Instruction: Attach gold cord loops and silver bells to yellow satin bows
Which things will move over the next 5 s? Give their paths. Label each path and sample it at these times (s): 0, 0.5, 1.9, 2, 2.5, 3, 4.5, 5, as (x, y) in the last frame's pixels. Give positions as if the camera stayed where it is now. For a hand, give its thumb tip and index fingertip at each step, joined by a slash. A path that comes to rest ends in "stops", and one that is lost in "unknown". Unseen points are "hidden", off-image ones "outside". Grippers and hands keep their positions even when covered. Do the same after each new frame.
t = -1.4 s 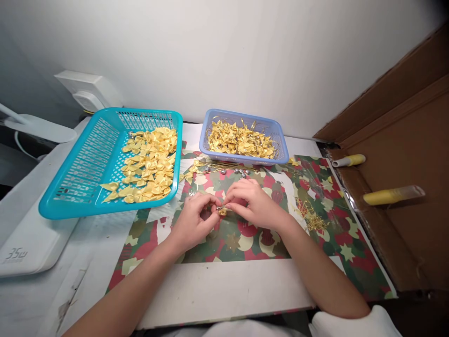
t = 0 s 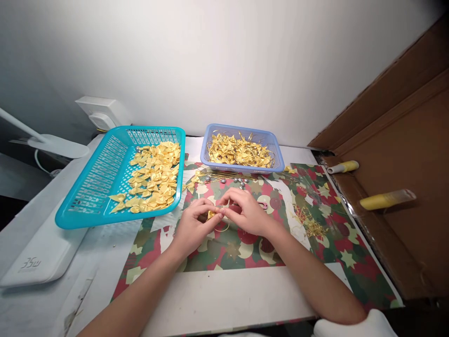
left hand: (222, 213)/(224, 216) (223, 212)/(224, 218) (218, 209)/(219, 211) (216, 207)/(217, 209) (216, 206)/(217, 208) (217, 209)/(219, 210) (215, 209)/(213, 211) (216, 208)/(215, 212)

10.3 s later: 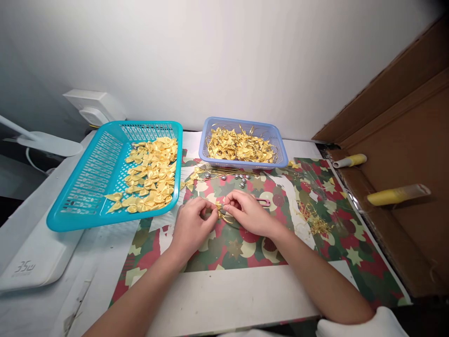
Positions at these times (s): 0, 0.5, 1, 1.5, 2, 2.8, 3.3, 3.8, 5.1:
yellow satin bow with gold cord loop and bell: (219, 210) (219, 209) (222, 208) (218, 206) (220, 209) (225, 215) (226, 215) (222, 215) (228, 223)
pink thread snips: (263, 202) (263, 202) (263, 202) (263, 202) (263, 202) (263, 202) (263, 202) (241, 200) (243, 215)
left hand: (214, 209)/(214, 214) (218, 210)/(219, 209) (220, 209)/(222, 213) (224, 206)/(220, 210) (218, 203)/(215, 207) (225, 215)/(225, 217) (225, 218)/(226, 222) (221, 219)/(224, 223) (229, 218)/(230, 222)
right hand: (225, 206)/(226, 210) (225, 205)/(226, 209) (228, 201)/(230, 207) (219, 210)/(220, 201) (222, 209)/(217, 204) (229, 213)/(221, 210) (233, 216)/(231, 220) (241, 210)/(237, 217) (247, 220)/(252, 222)

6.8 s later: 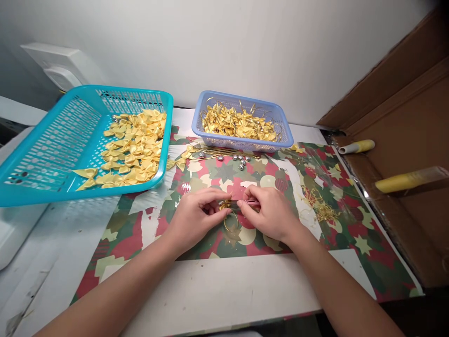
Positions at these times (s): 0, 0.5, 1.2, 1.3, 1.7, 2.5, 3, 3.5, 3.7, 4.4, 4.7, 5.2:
yellow satin bow with gold cord loop and bell: (225, 204) (225, 204) (227, 197) (228, 198) (228, 198) (237, 206) (239, 206) (238, 207) (239, 206) (245, 209) (242, 206) (241, 208)
pink thread snips: (243, 203) (242, 202) (297, 172) (323, 173) (267, 183) stops
left hand: (230, 209)/(234, 198) (231, 210)/(234, 197) (230, 203)/(230, 189) (229, 201)/(228, 185) (225, 197)/(227, 179) (238, 212)/(234, 212) (239, 208)/(229, 199) (236, 211)/(232, 206) (237, 210)/(230, 203) (235, 214)/(232, 225) (241, 220)/(236, 216) (230, 211)/(232, 213)
right hand: (240, 202)/(252, 208) (242, 199)/(253, 206) (290, 176)/(289, 183) (312, 175)/(321, 190) (268, 184)/(263, 173) (242, 210)/(240, 216) (242, 210)/(237, 202) (244, 213)/(241, 219) (245, 211)/(242, 218) (251, 209)/(256, 225) (247, 209)/(247, 225) (249, 214)/(256, 229)

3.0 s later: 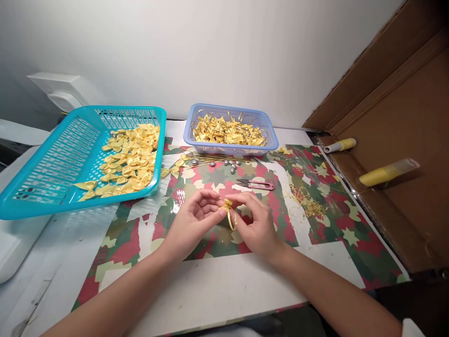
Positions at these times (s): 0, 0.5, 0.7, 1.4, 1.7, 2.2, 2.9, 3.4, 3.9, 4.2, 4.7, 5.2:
left hand: (227, 208)/(220, 200) (225, 211)/(222, 207) (226, 210)/(220, 205) (225, 214)/(223, 224) (232, 220)/(226, 217) (221, 212)/(223, 214) (221, 215)/(226, 216) (219, 215)/(224, 220) (216, 213)/(221, 216) (221, 210)/(220, 212) (224, 209)/(225, 211) (224, 209)/(219, 205)
right hand: (231, 210)/(226, 203) (234, 213)/(231, 219) (235, 211)/(232, 218) (239, 209)/(245, 224) (236, 209)/(237, 224) (238, 213)/(245, 227) (234, 217)/(237, 225) (233, 211)/(231, 215) (229, 213)/(234, 219) (231, 212)/(235, 218) (246, 197)/(247, 186) (259, 185)/(260, 185)

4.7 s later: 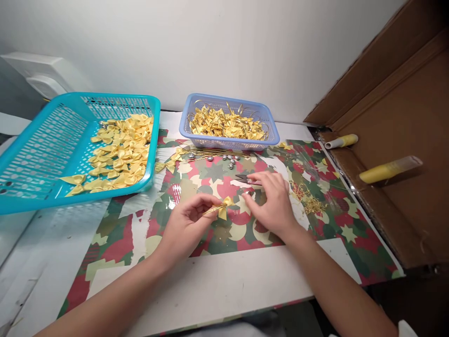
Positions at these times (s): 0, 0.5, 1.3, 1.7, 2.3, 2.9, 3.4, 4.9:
yellow satin bow with gold cord loop and bell: (224, 207) (220, 200) (214, 196) (212, 196) (213, 195) (213, 196) (215, 195) (226, 206)
pink thread snips: (251, 181) (255, 174) (234, 200) (232, 203) (231, 206) (232, 206) (249, 184) (246, 184)
left hand: (222, 206)/(222, 208) (222, 205)/(217, 201) (217, 201)/(202, 200) (218, 201)/(203, 201) (216, 201)/(203, 202) (217, 200)/(204, 201) (218, 200)/(209, 201) (213, 212)/(218, 221)
right hand: (245, 193)/(246, 182) (258, 181)/(259, 181) (244, 206)/(241, 200) (239, 209)/(238, 204) (238, 210)/(236, 208) (239, 211)/(236, 210) (251, 186)/(252, 183) (233, 207)/(235, 216)

